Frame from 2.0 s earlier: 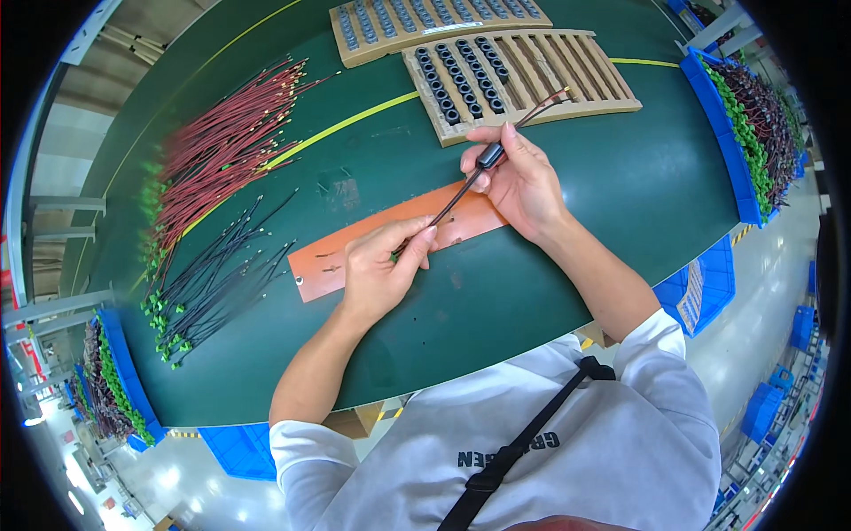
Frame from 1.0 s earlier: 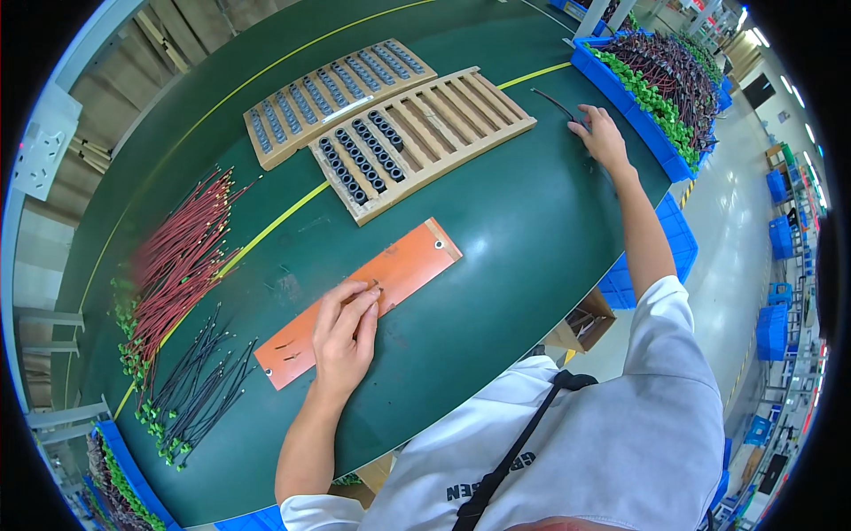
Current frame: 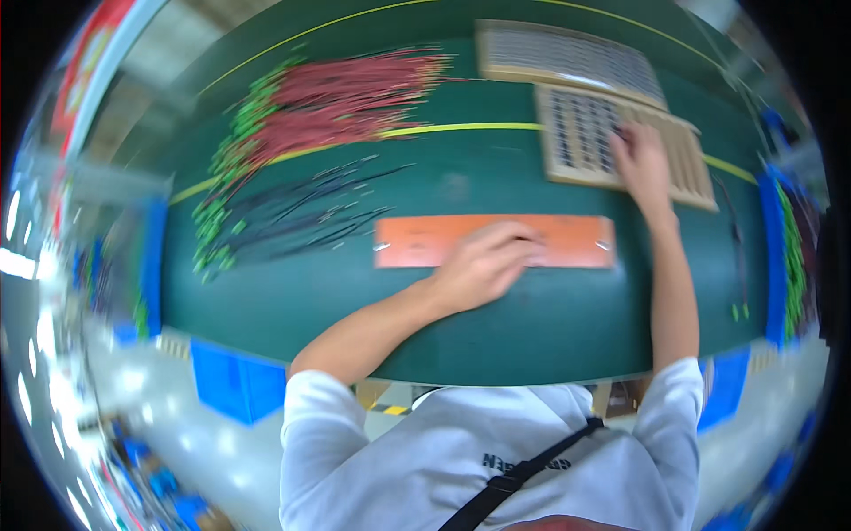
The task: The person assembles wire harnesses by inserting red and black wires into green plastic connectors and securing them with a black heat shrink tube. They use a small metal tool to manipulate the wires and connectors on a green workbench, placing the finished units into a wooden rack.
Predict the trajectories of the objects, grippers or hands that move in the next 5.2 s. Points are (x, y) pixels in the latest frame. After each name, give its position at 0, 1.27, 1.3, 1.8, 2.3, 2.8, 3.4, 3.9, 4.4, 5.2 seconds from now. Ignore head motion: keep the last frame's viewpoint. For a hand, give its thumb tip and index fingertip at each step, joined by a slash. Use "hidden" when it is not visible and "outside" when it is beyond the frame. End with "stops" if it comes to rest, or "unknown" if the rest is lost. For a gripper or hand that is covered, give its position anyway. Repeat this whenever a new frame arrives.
red and black wire pair with green connectors: hidden (272, 167) (272, 170) (312, 181) (378, 201) (482, 239) (505, 263) (493, 255) (495, 256) (522, 249)
black cylindrical sleeve: hidden hidden hidden (623, 136) (625, 129) (540, 279) (569, 253) (559, 240) (562, 230) (543, 246)
left hand: (525, 260)/(538, 252) (267, 181)/(266, 173) (270, 185)/(270, 175) (240, 182)/(241, 174) (154, 161)/(155, 144) (421, 230)/(419, 221) (493, 266)/(499, 272) (491, 258)/(492, 259) (491, 262)/(489, 258) (474, 267)/(479, 271)
right hand: (618, 136)/(626, 129) (624, 128)/(628, 126) (624, 128)/(629, 126) (612, 127)/(622, 130) (621, 123)/(628, 126) (521, 278)/(493, 236) (541, 244)/(542, 211) (569, 227)/(561, 192) (576, 216)/(569, 190) (555, 239)/(529, 228)

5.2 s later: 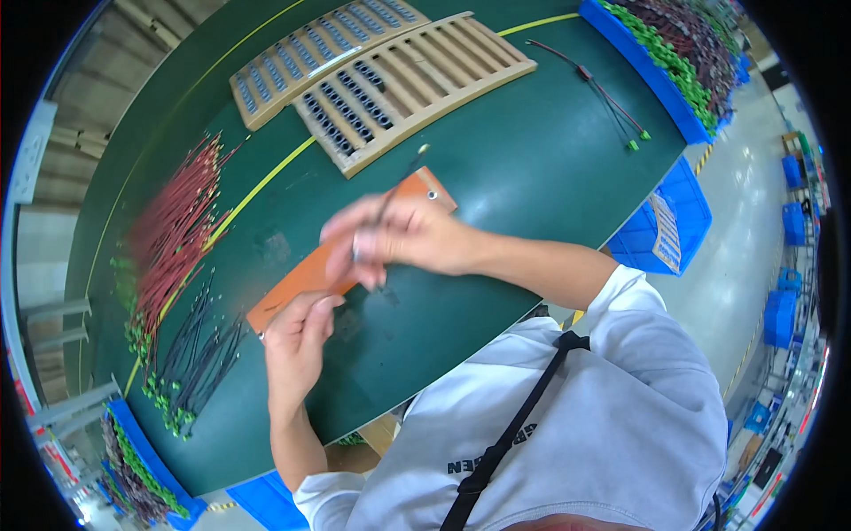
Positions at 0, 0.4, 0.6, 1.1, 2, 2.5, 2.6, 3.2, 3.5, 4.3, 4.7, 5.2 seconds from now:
red and black wire pair with green connectors: (354, 262) (382, 275) (346, 244) (317, 271) (326, 273) (319, 277) (320, 275) (319, 272) (320, 271) (279, 283) (262, 296) (262, 263)
black cylindrical sleeve: (359, 251) (342, 333) (312, 276) (323, 265) (323, 266) (324, 265) (325, 265) (320, 266) (321, 267) (320, 284) stops
left hand: (331, 303)/(341, 301) (331, 337)/(332, 327) (287, 346)/(273, 319) (253, 323)/(244, 307) (272, 315)/(251, 301) (273, 322)/(257, 308) (290, 341)/(270, 323) (285, 322)/(273, 314) (287, 321)/(275, 311) (290, 321)/(295, 290) (203, 314)/(195, 290) (285, 325)/(273, 317)
right hand: (363, 238)/(338, 244) (341, 318)/(327, 325) (307, 278)/(296, 284) (319, 256)/(307, 261) (318, 256)/(310, 256) (320, 252)/(314, 256) (319, 251)/(314, 256) (317, 255)/(313, 256) (316, 256)/(311, 258) (306, 300)/(306, 290) (311, 306)/(317, 298) (302, 279)/(315, 282)

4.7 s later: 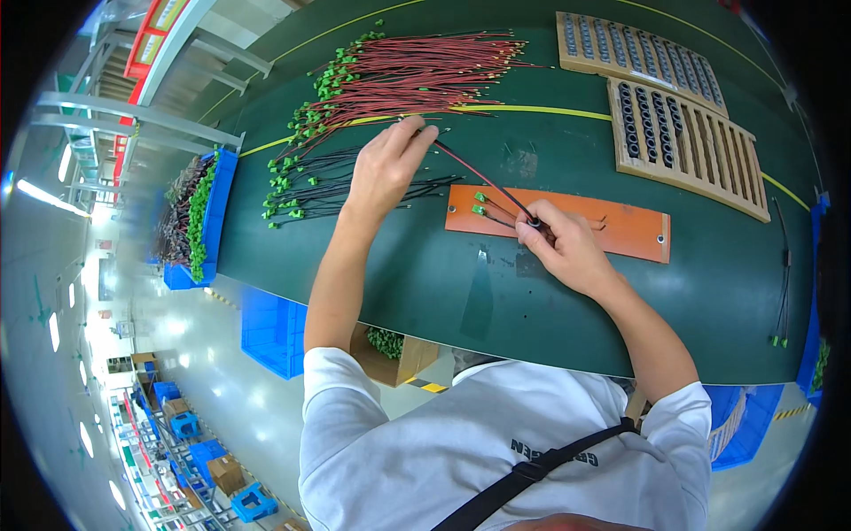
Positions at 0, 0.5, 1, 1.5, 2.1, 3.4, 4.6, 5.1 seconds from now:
red and black wire pair with green connectors: (492, 185) (517, 163) (517, 163) (526, 168) (525, 166) (593, 221) stops
black cylindrical sleeve: (537, 224) (539, 224) (539, 221) (542, 216) (537, 211) (561, 215) (568, 222) (576, 220)
left hand: (421, 151)/(436, 129) (493, 221)/(488, 207) (503, 215)/(495, 205) (507, 232)/(497, 226) (528, 228)/(526, 217) (585, 220)/(584, 226) (559, 231)/(556, 223) (569, 227)/(562, 221)
right hand: (523, 228)/(530, 226) (536, 203)/(537, 214) (540, 198)/(540, 212) (545, 199)/(540, 207) (549, 202)/(541, 199) (611, 215)/(603, 222) (618, 227)/(629, 233) (615, 229)/(627, 237)

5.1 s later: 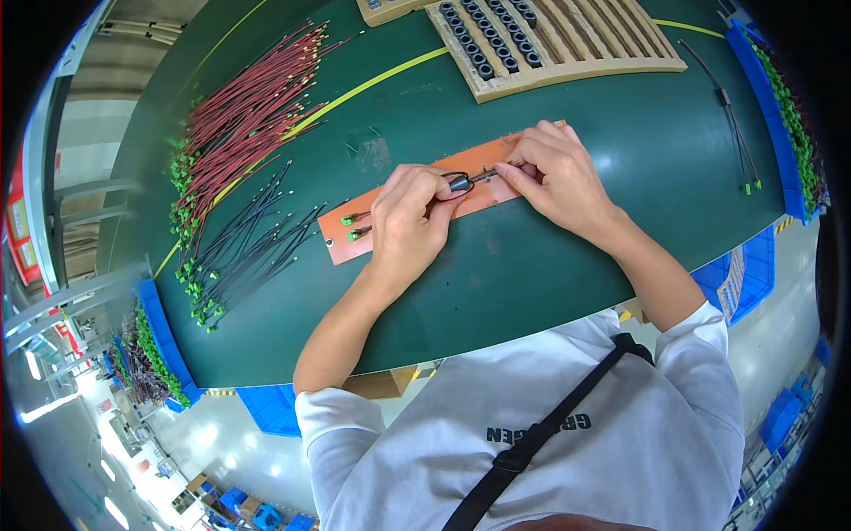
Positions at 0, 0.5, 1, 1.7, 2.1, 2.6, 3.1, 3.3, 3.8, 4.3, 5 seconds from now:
red and black wire pair with green connectors: (472, 179) (481, 177) (495, 170) (528, 157) (529, 151) (522, 155) (484, 174) (481, 168) (470, 179) (477, 184) (465, 173)
left hand: (453, 192)/(439, 194) (468, 186)/(466, 165) (483, 172)/(483, 145) (527, 157)/(524, 168) (528, 145)/(526, 163) (525, 152)/(522, 163) (505, 145)/(508, 145) (467, 185)/(475, 166) (454, 189)/(465, 178) (466, 202)/(472, 185) (445, 197)/(446, 173)
right hand: (504, 168)/(522, 169) (518, 163)/(537, 163) (546, 147)/(563, 157) (537, 148)/(559, 157) (528, 138)/(547, 149) (530, 145)/(552, 155) (530, 137)/(549, 144) (531, 140)/(548, 141) (519, 130)/(539, 136) (525, 120)/(553, 144) (474, 160)/(457, 167)

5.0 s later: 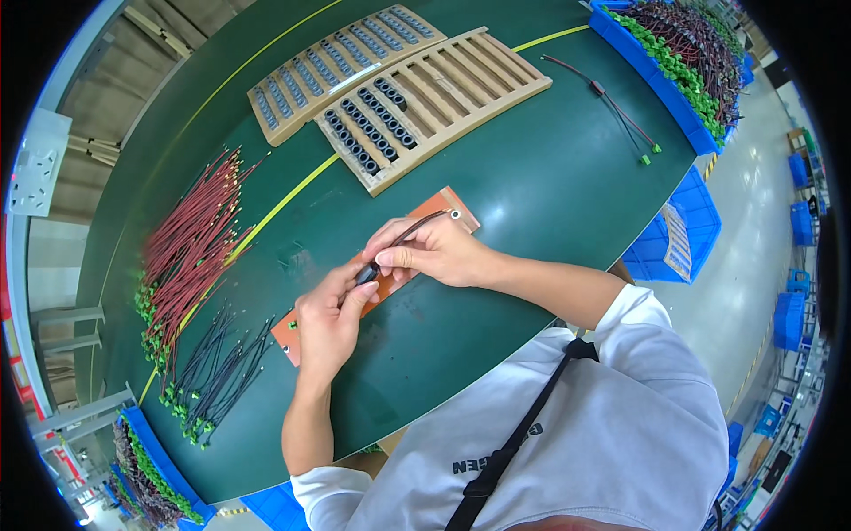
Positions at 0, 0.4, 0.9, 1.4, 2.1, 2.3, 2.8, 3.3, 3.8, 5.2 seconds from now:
red and black wire harness with black sleeve: (597, 89) (597, 89) (597, 89) (597, 88) (598, 89) (611, 87) (615, 90) (616, 87) (608, 87) (608, 94)
red and black wire pair with green connectors: (378, 262) (520, 144) (584, 94) (593, 92) (593, 92) (608, 88) (610, 98) (609, 89) (604, 89) (613, 103)
black cylindrical sleeve: (367, 273) (526, 136) (570, 103) (591, 89) (592, 89) (596, 88) (603, 87) (610, 86) (606, 86) (605, 98)
left hand: (368, 286)/(364, 266) (395, 316)/(383, 300) (418, 303)/(420, 293) (417, 302)/(420, 291) (415, 299)/(418, 290) (420, 298)/(421, 289) (417, 301)/(420, 291) (417, 301)/(420, 291) (418, 301)/(421, 292) (194, 315)/(194, 307)
right hand: (379, 250)/(368, 259) (519, 77)/(496, 82) (574, 90)/(585, 77) (601, 97)/(610, 98) (590, 91)/(601, 77) (598, 84)/(611, 72) (606, 88)/(609, 78) (605, 90)/(615, 80) (601, 88)/(617, 86) (424, 69)/(430, 68)

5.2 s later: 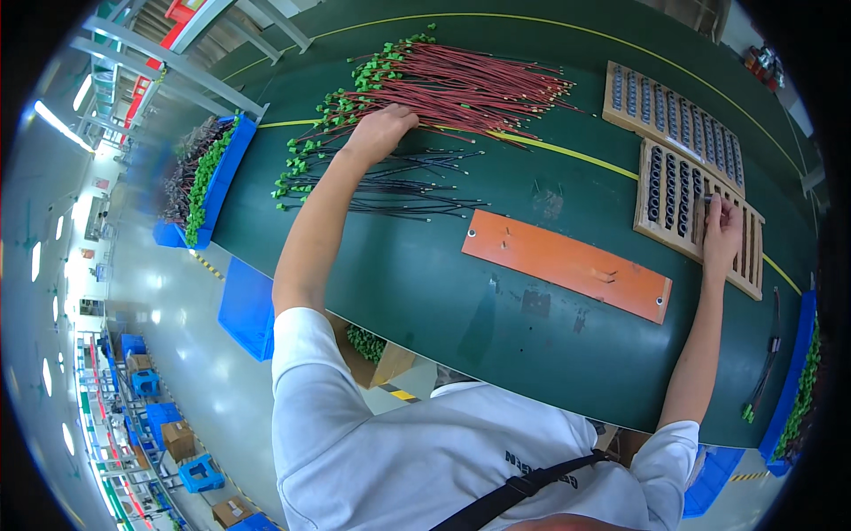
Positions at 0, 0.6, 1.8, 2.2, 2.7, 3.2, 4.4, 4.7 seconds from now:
red and black wire pair with green connectors: (418, 126) (373, 145) (271, 92) (534, 170) (574, 252) (577, 250) (589, 250) (590, 255)
black cylindrical sleeve: hidden hidden hidden (688, 228) (674, 254) (656, 260) (558, 244) (557, 246)
left hand: (405, 127)/(412, 123) (364, 144)/(375, 138) (260, 77)/(262, 66) (521, 170)/(522, 163) (568, 254)/(570, 247) (570, 254)/(573, 245) (492, 237)/(505, 223) (487, 229)/(500, 223)
right hand: (716, 196)/(716, 197) (710, 194)/(711, 194) (716, 194)/(716, 192) (701, 233)/(696, 217) (689, 257)/(676, 242) (670, 264)/(662, 242) (574, 236)/(549, 229) (576, 238)/(551, 230)

